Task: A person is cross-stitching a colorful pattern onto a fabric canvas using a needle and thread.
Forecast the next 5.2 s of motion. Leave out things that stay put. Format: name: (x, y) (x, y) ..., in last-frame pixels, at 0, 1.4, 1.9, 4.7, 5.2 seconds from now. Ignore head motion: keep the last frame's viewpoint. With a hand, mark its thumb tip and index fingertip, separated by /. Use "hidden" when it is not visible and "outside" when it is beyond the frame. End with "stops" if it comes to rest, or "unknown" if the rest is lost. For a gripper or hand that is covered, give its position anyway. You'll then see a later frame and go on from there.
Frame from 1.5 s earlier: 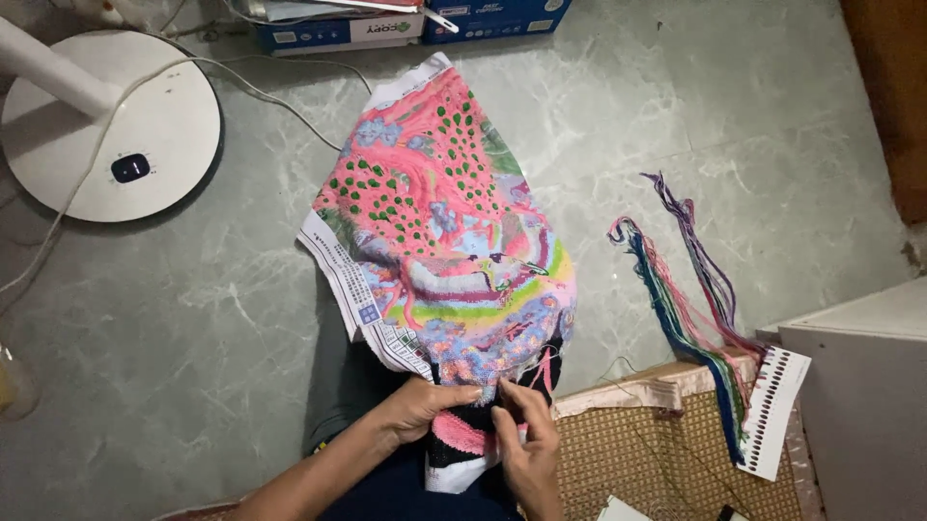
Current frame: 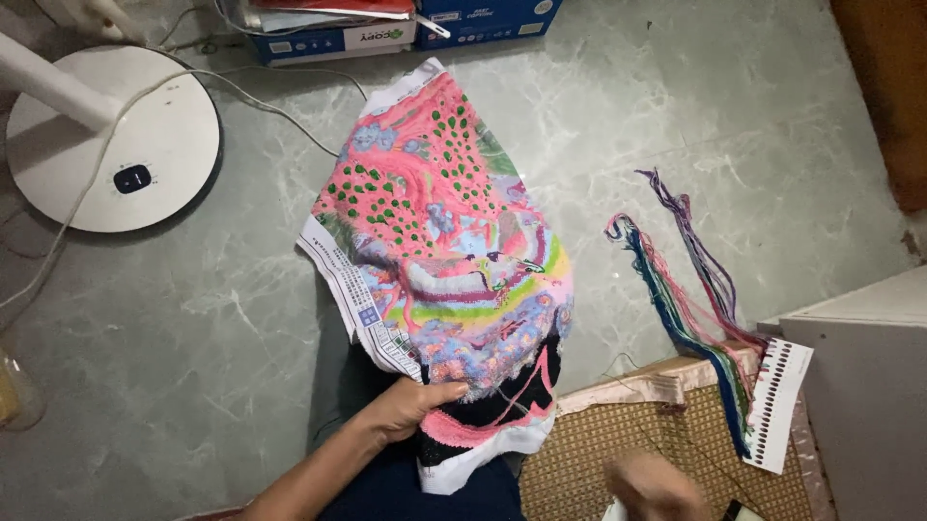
needle with pale blue thread: (603, 466) (480, 387) (479, 386) (753, 493) (753, 493)
right hand: (599, 472)/(602, 457) (490, 405)/(484, 383) (492, 403)/(486, 382) outside outside

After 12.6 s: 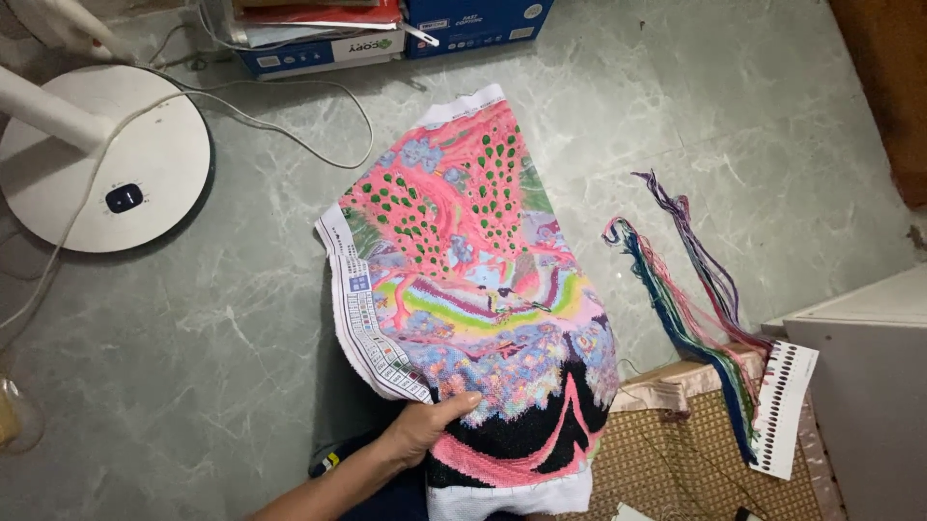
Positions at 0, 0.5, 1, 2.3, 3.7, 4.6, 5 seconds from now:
needle with pale blue thread: hidden hidden hidden (727, 317) (471, 398) stops
left hand: (473, 404)/(480, 396) (473, 408)/(479, 384) (463, 413)/(469, 377) (449, 422)/(460, 381) (455, 403)/(460, 386) (458, 410)/(466, 400) (459, 411)/(470, 395)

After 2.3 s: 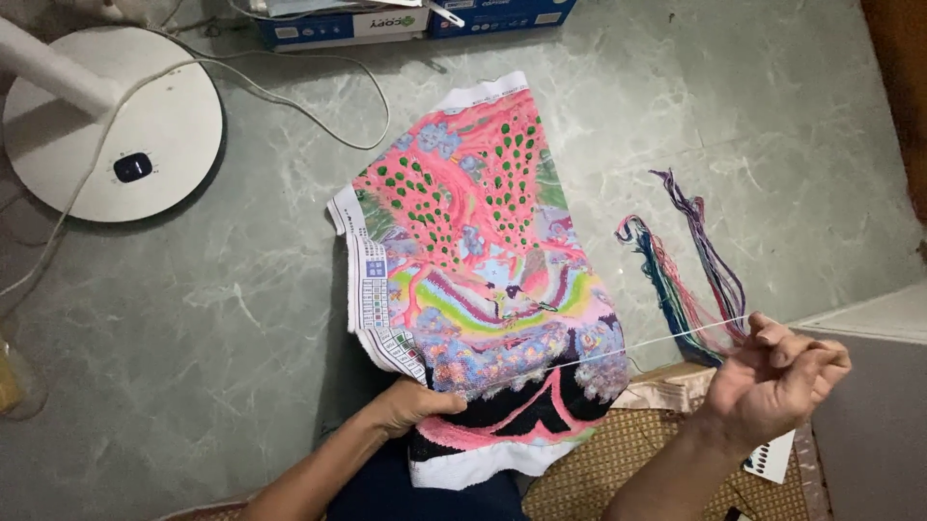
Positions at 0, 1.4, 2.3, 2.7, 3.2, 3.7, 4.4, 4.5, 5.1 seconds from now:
needle with pale blue thread: (747, 317) (481, 385) (481, 387) (481, 389) (485, 387) (484, 390) (484, 398) stops
left hand: (457, 406)/(469, 367) (464, 389)/(469, 372) (467, 395)/(473, 386) (467, 396)/(478, 381) (467, 398)/(474, 363) (468, 398)/(475, 362) (469, 405)/(481, 366) (469, 402)/(474, 382) (468, 399)/(468, 380)
right hand: (834, 352)/(819, 352) (493, 403)/(484, 386) (488, 398)/(482, 392) (489, 398)/(484, 393) (493, 398)/(488, 389) (495, 403)/(485, 394) (493, 406)/(488, 403) stops

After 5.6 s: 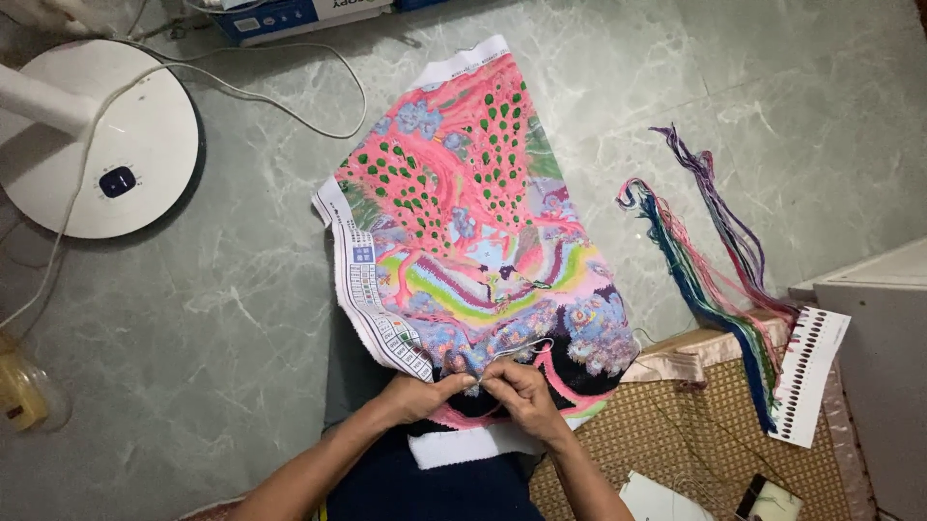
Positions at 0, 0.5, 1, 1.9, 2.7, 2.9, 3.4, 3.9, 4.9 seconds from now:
left hand: (466, 382)/(467, 355) (467, 383)/(468, 352) (464, 381)/(469, 356) (465, 384)/(473, 354) (465, 385)/(473, 366) (465, 382)/(471, 358) (467, 381)/(472, 350) (466, 379)/(471, 354) (468, 388)/(477, 384)

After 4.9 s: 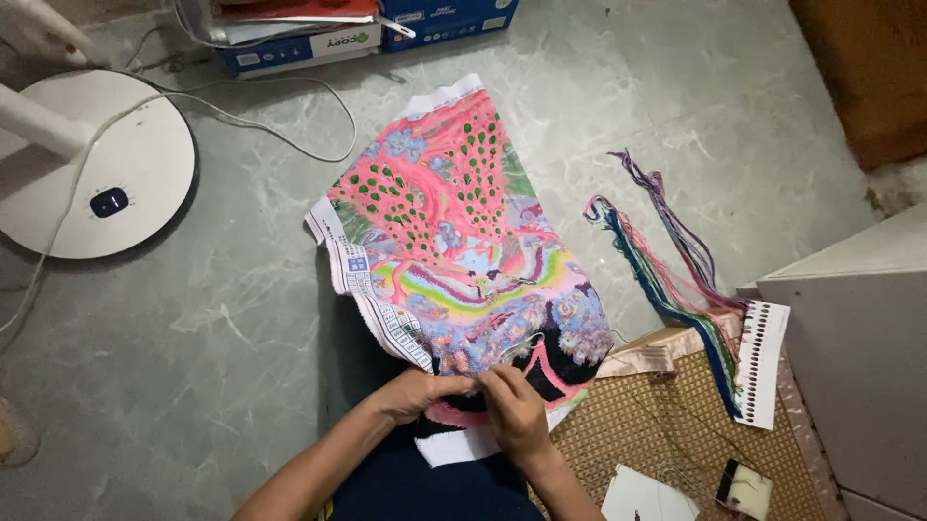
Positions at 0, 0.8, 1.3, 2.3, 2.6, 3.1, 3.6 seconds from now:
left hand: (466, 386)/(474, 384) (460, 375)/(464, 364) (459, 380)/(464, 369) (455, 385)/(461, 370) (453, 383)/(458, 367) (452, 375)/(447, 346) (455, 331)/(466, 325)

